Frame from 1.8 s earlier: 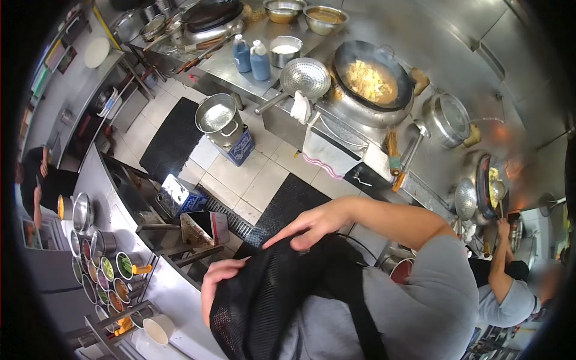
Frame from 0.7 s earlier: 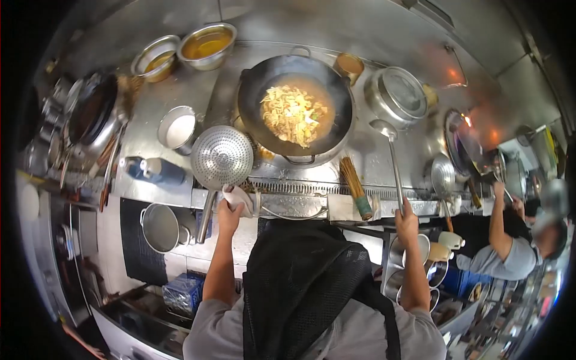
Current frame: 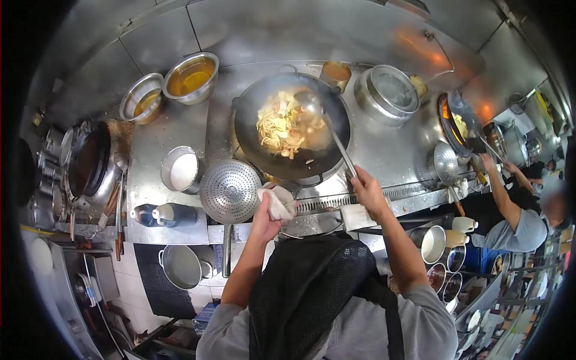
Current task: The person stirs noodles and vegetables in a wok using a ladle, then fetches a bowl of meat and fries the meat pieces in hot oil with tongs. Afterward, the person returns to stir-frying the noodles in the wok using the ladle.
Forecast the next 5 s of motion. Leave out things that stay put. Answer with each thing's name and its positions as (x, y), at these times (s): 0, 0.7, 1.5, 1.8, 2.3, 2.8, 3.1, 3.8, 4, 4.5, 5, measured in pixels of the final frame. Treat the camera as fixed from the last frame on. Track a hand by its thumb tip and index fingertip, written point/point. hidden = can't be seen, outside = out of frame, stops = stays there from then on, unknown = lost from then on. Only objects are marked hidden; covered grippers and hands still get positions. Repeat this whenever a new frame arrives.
black wok with noodles: (292, 126) (291, 125) (290, 124) (292, 130) (294, 138) (296, 139) (297, 142) (295, 144) (293, 155) (295, 152) (292, 149)
long steel ladle: (335, 138) (331, 160) (324, 146) (342, 168) (338, 171) (342, 179) (342, 178) (340, 179) (345, 193) (364, 217) (340, 197)
white cloth: (280, 202) (301, 187) (299, 185) (301, 194) (304, 204) (305, 205) (302, 210) (299, 207) (303, 227) (306, 217) (308, 224)
left hand: (265, 193)/(277, 189) (301, 179)/(298, 176) (301, 179)/(299, 175) (300, 184)/(295, 179) (304, 200)/(300, 194) (301, 199)/(301, 192) (298, 206)/(297, 200) (300, 212)/(293, 199) (299, 216)/(293, 207) (302, 210)/(298, 203) (304, 213)/(302, 211)
right hand: (353, 182)/(355, 171) (374, 191)/(367, 176) (351, 186)/(351, 167) (378, 201)/(372, 182) (371, 196)/(364, 176) (369, 203)/(362, 185) (376, 203)/(369, 186) (378, 209)/(371, 190) (385, 218)/(378, 199) (415, 241)/(406, 224) (367, 227)/(365, 210)

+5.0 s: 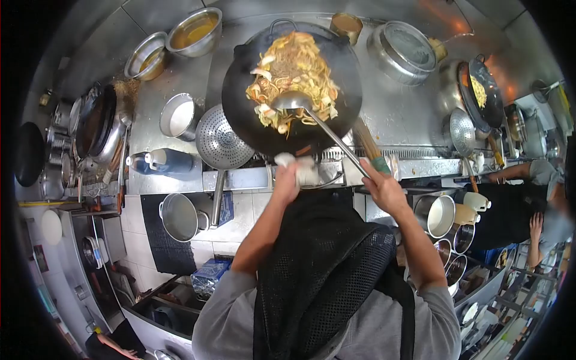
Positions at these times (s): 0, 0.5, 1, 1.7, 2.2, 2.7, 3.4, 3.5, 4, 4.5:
black wok with noodles: (292, 92) (292, 69) (288, 85) (294, 90) (290, 98) (295, 88) (293, 100) stops
long steel ladle: (331, 135) (357, 128) (343, 120) (334, 113) (346, 124) (331, 117) (349, 144) (343, 141) (341, 138) (327, 122)
white cloth: (301, 170) (297, 131) (293, 152) (293, 153) (293, 174) (295, 153) (301, 159) (299, 153) (294, 159) (297, 183)
left hand: (298, 158)/(297, 156) (295, 122)/(294, 118) (290, 138)/(290, 135) (288, 150)/(287, 143) (290, 157)/(289, 147) (291, 152)/(291, 141) (294, 149)/(296, 148) (293, 142)/(296, 145) (287, 148)/(290, 149) (297, 176)/(294, 167)
right hand: (366, 178)/(365, 158) (385, 187)/(387, 167) (378, 158)/(373, 137) (375, 156)/(369, 132) (390, 166)/(386, 144) (364, 145)/(360, 126) (405, 181)/(397, 161) (392, 177)/(386, 157) (383, 176)/(378, 161) (357, 167)/(358, 149)

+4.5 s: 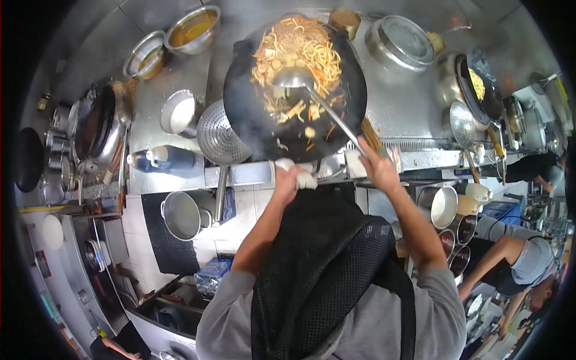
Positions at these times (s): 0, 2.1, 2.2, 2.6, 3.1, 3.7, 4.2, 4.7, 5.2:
black wok with noodles: (295, 94) (291, 94) (294, 84) (294, 90) (297, 80) (295, 93) (295, 100) (296, 97) (295, 65)
long steel ladle: (330, 113) (352, 117) (329, 110) (333, 124) (339, 106) (341, 123) (352, 126) (337, 111) (353, 117)
white cloth: (301, 175) (299, 166) (300, 148) (296, 158) (300, 150) (306, 158) (301, 175) (301, 181) (298, 124)
left hand: (301, 168)/(297, 160) (293, 158)/(292, 150) (298, 154)/(299, 147) (289, 149)/(292, 145) (297, 146)/(295, 139) (298, 151)/(299, 147) (297, 164)/(296, 160) (297, 167)/(293, 160) (293, 115)/(292, 112)
right hand: (361, 158)/(361, 140) (386, 155)/(382, 134) (367, 152)/(363, 131) (367, 159)/(363, 138) (378, 157)/(374, 135) (385, 166)/(382, 147) (394, 154)/(388, 135) (374, 160)/(374, 140) (378, 175)/(380, 157)

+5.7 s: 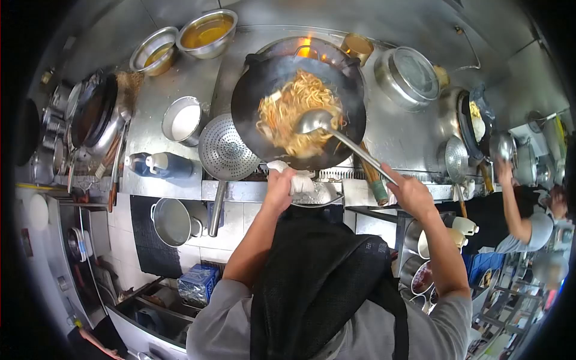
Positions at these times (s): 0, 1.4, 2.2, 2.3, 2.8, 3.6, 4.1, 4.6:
black wok with noodles: (299, 114) (307, 104) (306, 106) (305, 119) (312, 122) (309, 101) (306, 88) (302, 106)
long steel ladle: (353, 147) (335, 137) (342, 126) (352, 151) (362, 163) (350, 135) (348, 143) (341, 133)
white cloth: (297, 180) (301, 167) (303, 172) (303, 184) (302, 176) (301, 169) (299, 150) (299, 169)
left hand: (293, 162)/(290, 156) (296, 172)/(295, 164) (299, 167)/(295, 161) (299, 174)/(295, 169) (293, 167)/(297, 167) (297, 166)/(293, 157) (297, 140)/(296, 135) (297, 161)/(295, 152)
right hand: (385, 183)/(381, 160) (362, 175)/(357, 156) (371, 172)/(370, 154) (397, 197)/(391, 180) (409, 200)/(402, 184) (377, 199)/(381, 177) (367, 198)/(371, 179) (366, 176)/(364, 154)

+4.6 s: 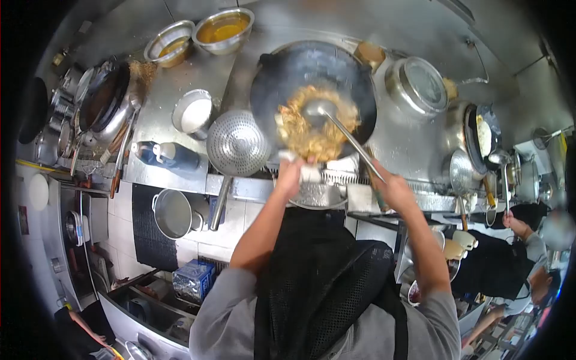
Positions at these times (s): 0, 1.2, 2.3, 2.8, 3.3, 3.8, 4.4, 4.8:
black wok with noodles: (313, 107) (314, 117) (314, 126) (316, 115) (318, 88) stops
long steel ladle: (349, 137) (350, 154) (365, 168) (357, 148) (371, 158) (336, 103) (396, 138) (369, 120)
white cloth: (305, 170) (306, 189) (301, 202) (301, 198) (304, 149) (288, 168) (255, 189) (252, 189)
left hand: (304, 162)/(303, 153) (308, 178)/(305, 166) (304, 195)/(302, 189) (307, 189)/(303, 179) (305, 140)/(304, 136) (285, 155)/(279, 151) (257, 194)/(250, 183) (253, 199)/(231, 182)
right hand: (371, 180)/(371, 159) (378, 190)/(376, 171) (399, 202)/(395, 184) (375, 201)/(381, 183) (381, 209)/(387, 195) (348, 136)/(351, 125) (434, 176)/(426, 156) (371, 160)/(378, 147)

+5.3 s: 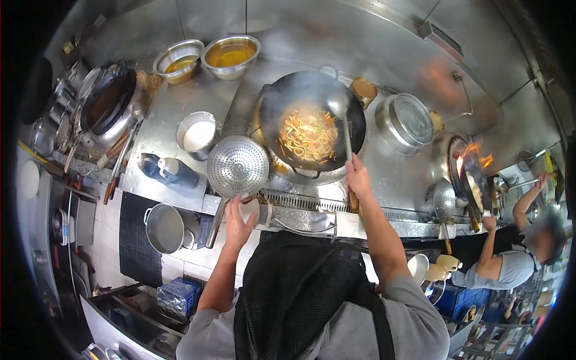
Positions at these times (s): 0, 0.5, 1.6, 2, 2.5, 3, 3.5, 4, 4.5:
long steel ladle: (347, 139) (345, 167) (344, 173) (346, 174) (366, 164) (370, 154) (358, 150) (358, 157) (372, 152)
left hand: (254, 216)/(239, 195) (302, 200)/(302, 181) (303, 200)/(304, 181) (299, 207)/(301, 188) (297, 214)/(301, 198) (279, 223)/(282, 211) stops
right hand: (347, 163)/(352, 154) (372, 201)/(369, 185) (373, 220)/(370, 206) (373, 219)/(374, 205) (380, 204)/(384, 190) (371, 187)/(374, 178) (363, 179)/(363, 171) (365, 182)/(363, 177) (373, 185)/(375, 176)

